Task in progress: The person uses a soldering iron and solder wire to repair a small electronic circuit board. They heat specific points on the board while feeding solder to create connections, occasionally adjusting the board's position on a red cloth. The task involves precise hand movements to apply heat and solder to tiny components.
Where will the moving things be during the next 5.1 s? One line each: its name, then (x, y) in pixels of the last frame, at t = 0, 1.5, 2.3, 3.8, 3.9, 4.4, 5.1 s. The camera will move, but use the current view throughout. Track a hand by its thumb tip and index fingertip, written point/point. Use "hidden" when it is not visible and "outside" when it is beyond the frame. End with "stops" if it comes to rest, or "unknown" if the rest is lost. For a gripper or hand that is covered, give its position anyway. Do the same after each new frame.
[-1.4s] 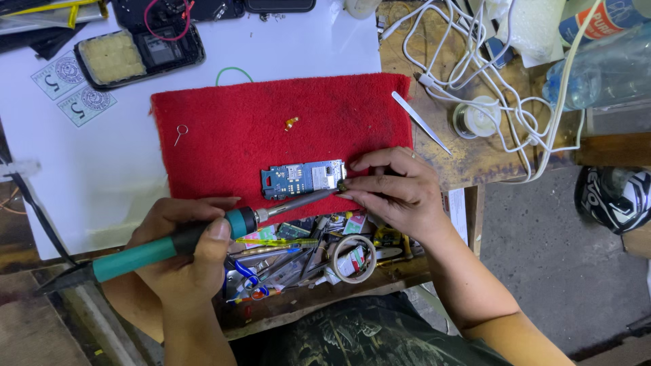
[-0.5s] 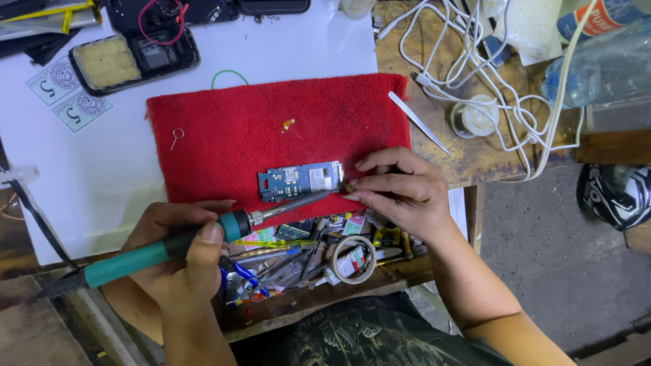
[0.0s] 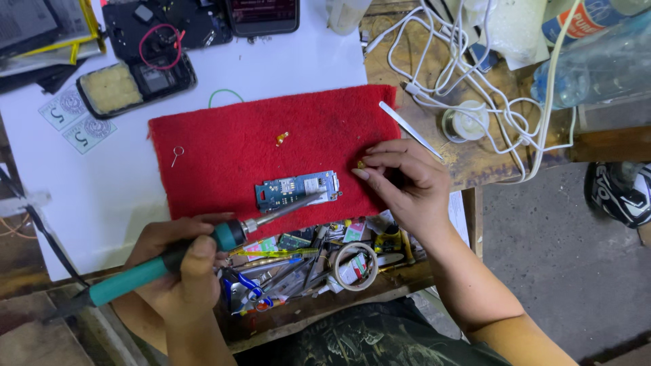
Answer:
teal-handled soldering iron: (191, 252) (193, 236) (185, 240) (178, 245) (181, 246) (177, 237) (187, 236)
tiny round brass component: (361, 164) (359, 151) (358, 151) (358, 153) (362, 160) stops
left hand: (202, 237)/(200, 229) (210, 213)/(202, 220) (202, 218)/(191, 222) (193, 228)/(180, 229) (193, 229)/(182, 230) (184, 230)/(176, 224) (199, 221)/(193, 222)
right hand: (365, 171)/(368, 161) (360, 165)/(363, 154) (360, 165)/(362, 154) (365, 169)/(369, 158) (373, 172)/(380, 163) (498, 152)/(493, 147) (433, 118)/(450, 88)

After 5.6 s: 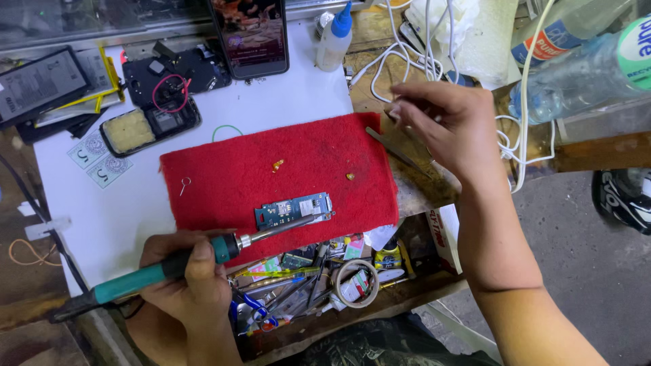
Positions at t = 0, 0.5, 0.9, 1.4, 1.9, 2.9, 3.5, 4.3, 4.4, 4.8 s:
teal-handled soldering iron: (189, 260) (189, 257) (276, 303) (325, 284) (326, 284) (188, 286) (201, 278) (210, 267) (205, 270) (207, 279)
thin piece of solder wire: (395, 105) (372, 203) (379, 229) (362, 235) (353, 253) (341, 221) stops
left hand: (202, 243)/(197, 242) (189, 253)/(184, 242) (302, 329)/(284, 313) (356, 278)/(349, 289) (357, 283)/(347, 293) (178, 278)/(199, 271) (182, 263)/(193, 270) (195, 260)/(194, 261) (194, 256)/(194, 264) (198, 259)/(199, 274)
right hand: (399, 106)/(397, 88) (378, 209)/(375, 199) (373, 255)/(373, 242) (352, 275)/(350, 261) (360, 279)/(354, 269) (349, 225)/(348, 219) stops

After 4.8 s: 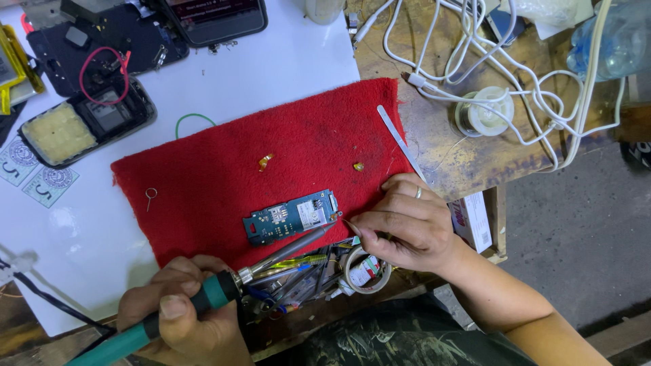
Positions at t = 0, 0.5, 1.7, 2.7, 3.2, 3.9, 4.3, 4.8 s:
left hand: (176, 286)/(182, 295) (177, 288)/(184, 296) (178, 290)/(177, 291) (175, 292)/(181, 296) (178, 291)/(182, 295) (182, 290)/(184, 294) (175, 288)/(179, 293) (150, 294)/(161, 293)

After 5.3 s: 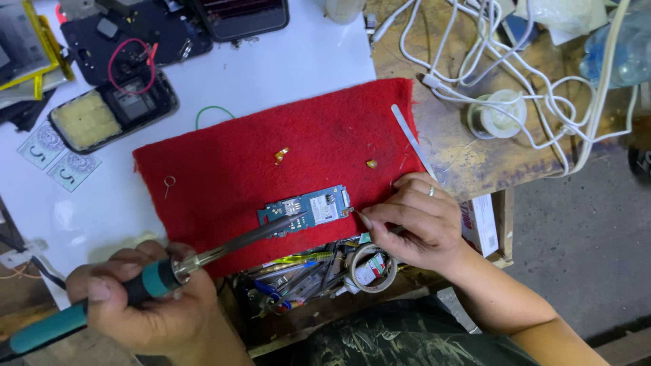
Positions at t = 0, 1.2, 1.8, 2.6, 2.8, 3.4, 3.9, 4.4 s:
teal-handled soldering iron: (144, 285) (159, 285) (162, 285) (158, 288) (157, 286) stops
left hand: (100, 281)/(131, 278) (111, 282)/(140, 278) (112, 279)/(144, 277) (124, 287)/(140, 281) (121, 286)/(134, 280) (106, 279)/(139, 275) (105, 278)/(136, 278) (110, 279)/(143, 277)

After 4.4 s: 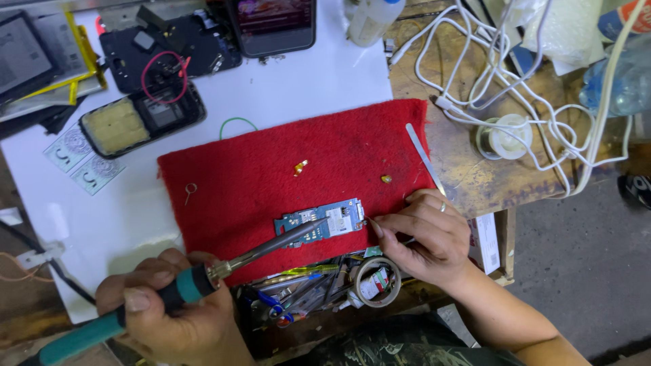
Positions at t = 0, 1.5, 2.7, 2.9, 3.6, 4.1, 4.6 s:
teal-handled soldering iron: (177, 291) (183, 288) (180, 293) (181, 293) (171, 279) (170, 258) (174, 260)
small blue-green circuit board: (319, 223) (319, 223) (325, 226) (325, 227) (324, 219) (324, 228) (332, 244)
left hand: (133, 285)/(160, 284) (144, 280)/(160, 276) (139, 287)/(163, 284) (138, 286)/(162, 283) (127, 284)/(152, 275) (108, 283)/(144, 260) (122, 270)/(152, 257)
right hand: (377, 224)/(382, 218) (379, 221)/(384, 216) (343, 237)/(358, 209) (342, 238)/(357, 209) (337, 241)/(359, 201) (331, 254)/(332, 207) (361, 252)/(294, 236)

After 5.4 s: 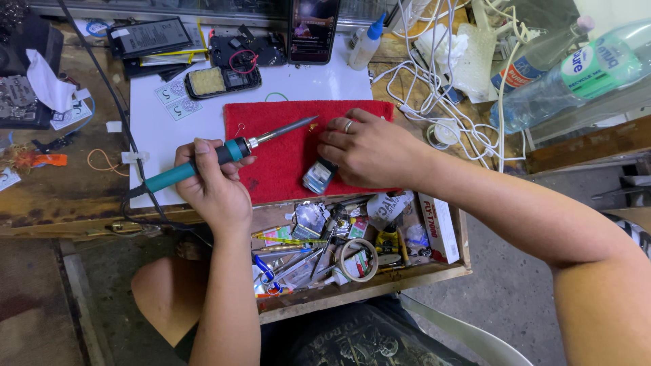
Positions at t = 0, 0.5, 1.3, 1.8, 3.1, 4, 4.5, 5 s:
teal-handled soldering iron: (224, 155) (223, 152) (215, 167) (213, 192) (246, 250) (237, 266) (233, 267) (241, 197)
small blue-green circuit board: (321, 173) (315, 164) (313, 158) (319, 163) stops
left hand: (197, 143)/(213, 149) (191, 142)/(206, 149) (184, 163)/(199, 168) (186, 180)/(203, 191) (221, 243)/(224, 243) (227, 257)/(220, 261) (233, 260)/(220, 259) (217, 182)/(217, 187)
right hand: (342, 169)/(323, 146) (328, 187)/(331, 139) (343, 176)/(349, 139) (340, 177)/(349, 150) (343, 178)/(349, 150) (343, 176)/(350, 150) (341, 174)/(349, 148) (343, 173)/(351, 144)

